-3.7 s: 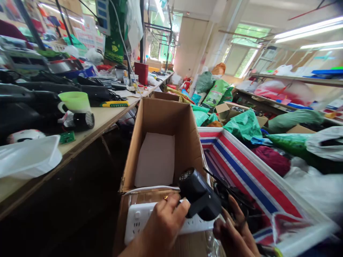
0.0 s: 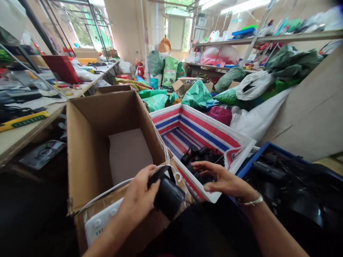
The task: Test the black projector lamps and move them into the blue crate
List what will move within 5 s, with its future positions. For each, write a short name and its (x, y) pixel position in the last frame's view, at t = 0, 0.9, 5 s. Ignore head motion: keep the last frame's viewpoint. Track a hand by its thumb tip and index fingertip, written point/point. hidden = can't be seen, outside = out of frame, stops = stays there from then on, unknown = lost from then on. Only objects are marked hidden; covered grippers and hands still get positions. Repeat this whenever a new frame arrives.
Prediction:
black projector lamp: (169, 196) (133, 178) (144, 174)
left hand: (158, 180)/(160, 170) (118, 194)/(113, 190) (133, 202)/(132, 192)
right hand: (203, 194)/(192, 171) (197, 187)/(197, 187) (173, 182)/(171, 177)

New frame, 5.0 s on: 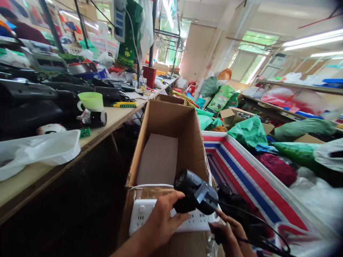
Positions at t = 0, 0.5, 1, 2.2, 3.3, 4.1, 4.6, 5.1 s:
black projector lamp: (196, 193) (235, 236) (257, 251) outside outside outside outside outside
left hand: (190, 216)/(191, 206) (221, 243)/(209, 207) outside/(262, 251) outside outside outside outside outside
right hand: (225, 222)/(218, 213) outside/(228, 235) outside outside outside outside outside outside

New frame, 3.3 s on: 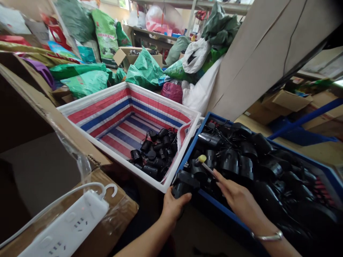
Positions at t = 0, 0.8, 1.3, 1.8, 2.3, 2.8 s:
black projector lamp: (184, 186) (168, 195) (170, 202) (179, 195) (184, 186) (184, 188)
small mallet with yellow tip: (206, 166) (205, 175) (203, 176) (206, 175) (196, 174) (204, 172)
left hand: (190, 194)/(180, 187) (155, 191)/(180, 205) (155, 198)/(181, 208) (177, 203)/(181, 196) (192, 193)/(181, 189) (191, 196)/(180, 188)
right hand: (218, 186)/(212, 172) (211, 195)/(209, 181) (210, 200)/(206, 182) (213, 199)/(209, 181) (209, 193)/(203, 178) (218, 192)/(211, 176)

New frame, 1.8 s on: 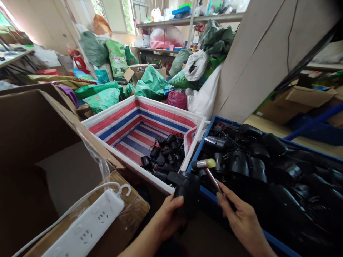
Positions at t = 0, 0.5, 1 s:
black projector lamp: (186, 193) (192, 187) (192, 189)
small mallet with yellow tip: (210, 173) (203, 175) (210, 172)
left hand: (184, 199)/(188, 195) (199, 193)/(190, 191) (199, 196)/(189, 189)
right hand: (219, 196)/(214, 180) (216, 193)/(210, 179) (225, 192)/(217, 177)

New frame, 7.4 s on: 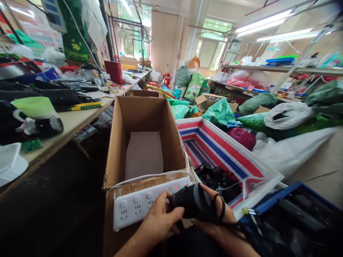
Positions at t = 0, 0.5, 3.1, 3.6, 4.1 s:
black projector lamp: (192, 201) (159, 161) outside (65, 247) (119, 237)
needle-nose pliers: hidden hidden hidden outside (175, 216)
left hand: (184, 206)/(177, 201) (146, 176)/(135, 174) outside (48, 255)/(82, 243) (109, 245)/(125, 249)
right hand: (199, 216)/(201, 186) (199, 187)/(200, 197) unknown

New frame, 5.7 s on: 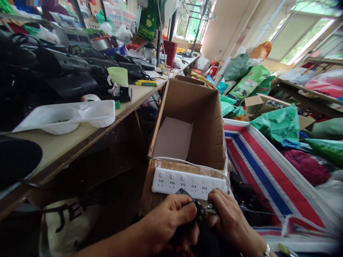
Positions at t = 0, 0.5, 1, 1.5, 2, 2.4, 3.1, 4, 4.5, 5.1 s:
black projector lamp: (191, 208) (188, 201) (189, 210) (188, 216) (190, 215) (191, 215) (176, 192) (175, 200) (175, 196) (176, 191)
needle-nose pliers: (210, 209) (208, 199) (210, 202) (209, 204) (206, 209) (206, 208) (207, 199) (206, 195) hidden hidden
left hand: (199, 203)/(202, 220) (197, 199)/(197, 213) (193, 201)/(199, 220) (191, 200)/(200, 220) (194, 204)/(201, 222) (195, 203)/(199, 221) (192, 196)/(189, 207) (183, 198)/(184, 209) unknown
right hand: (204, 210)/(210, 210) (209, 210)/(204, 199) (210, 216)/(204, 204) (210, 212)/(205, 206) (208, 223)/(209, 214) (206, 219)/(210, 211) (205, 205)/(207, 212) (202, 203)/(204, 211) unknown

